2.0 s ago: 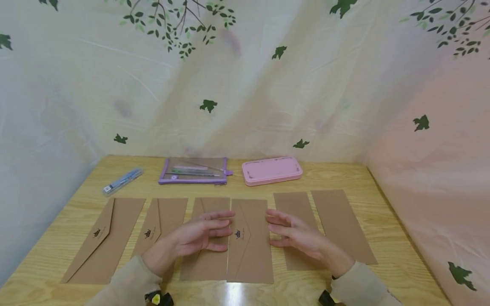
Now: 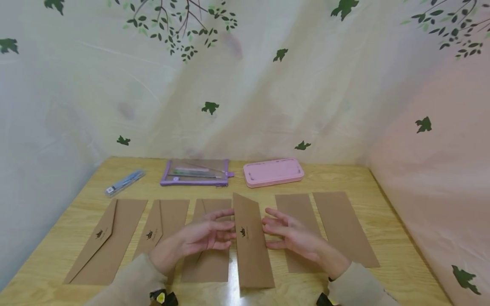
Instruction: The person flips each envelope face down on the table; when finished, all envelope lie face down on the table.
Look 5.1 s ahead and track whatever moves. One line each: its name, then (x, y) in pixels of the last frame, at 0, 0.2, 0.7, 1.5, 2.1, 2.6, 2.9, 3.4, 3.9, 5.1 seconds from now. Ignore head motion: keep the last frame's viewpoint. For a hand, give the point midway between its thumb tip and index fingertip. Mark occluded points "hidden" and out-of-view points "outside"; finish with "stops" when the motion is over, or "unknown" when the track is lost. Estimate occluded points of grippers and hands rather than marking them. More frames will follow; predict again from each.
left hand: (235, 219) (236, 219) (238, 219) (244, 220) (247, 222) (248, 224) (248, 224) (248, 225) (247, 225) (237, 219)
right hand: (267, 218) (266, 218) (264, 220) (255, 220) (254, 218) (256, 217) (259, 215) (263, 216) (264, 216) (267, 213)

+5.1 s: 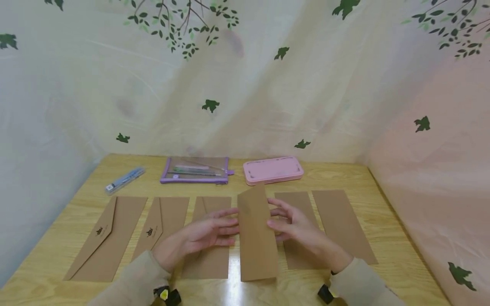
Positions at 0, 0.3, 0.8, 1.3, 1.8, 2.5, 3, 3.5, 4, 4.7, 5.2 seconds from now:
right hand: (267, 210) (271, 213) (273, 215) (274, 215) (277, 214) (269, 201) (245, 204) (230, 216) (228, 217) stops

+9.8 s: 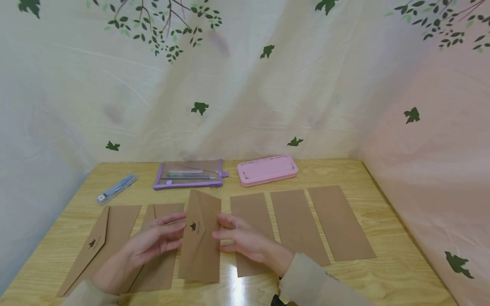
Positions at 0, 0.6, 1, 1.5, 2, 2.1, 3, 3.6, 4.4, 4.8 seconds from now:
left hand: (187, 218) (192, 220) (195, 221) (198, 223) (196, 223) (196, 224) (188, 223) (182, 223) stops
right hand: (216, 224) (210, 223) (205, 222) (203, 220) (206, 219) (207, 219) (217, 217) (220, 219) (226, 218) (225, 219)

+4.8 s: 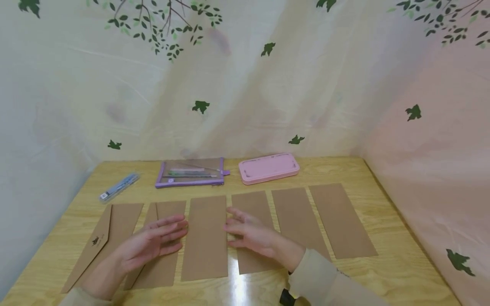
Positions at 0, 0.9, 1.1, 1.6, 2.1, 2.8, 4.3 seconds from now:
left hand: (180, 222) (156, 217) (152, 215) (144, 220) (142, 222) stops
right hand: (227, 217) (204, 207) (197, 205) (182, 218) unknown

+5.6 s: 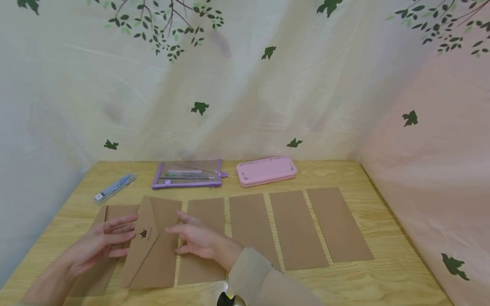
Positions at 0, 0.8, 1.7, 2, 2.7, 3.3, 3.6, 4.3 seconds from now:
left hand: (134, 225) (136, 225) (147, 222) (151, 223) (153, 224) (141, 225) (137, 225) (133, 228)
right hand: (172, 221) (171, 221) (165, 219) (161, 220) (166, 222) (176, 221) (178, 222) (175, 227)

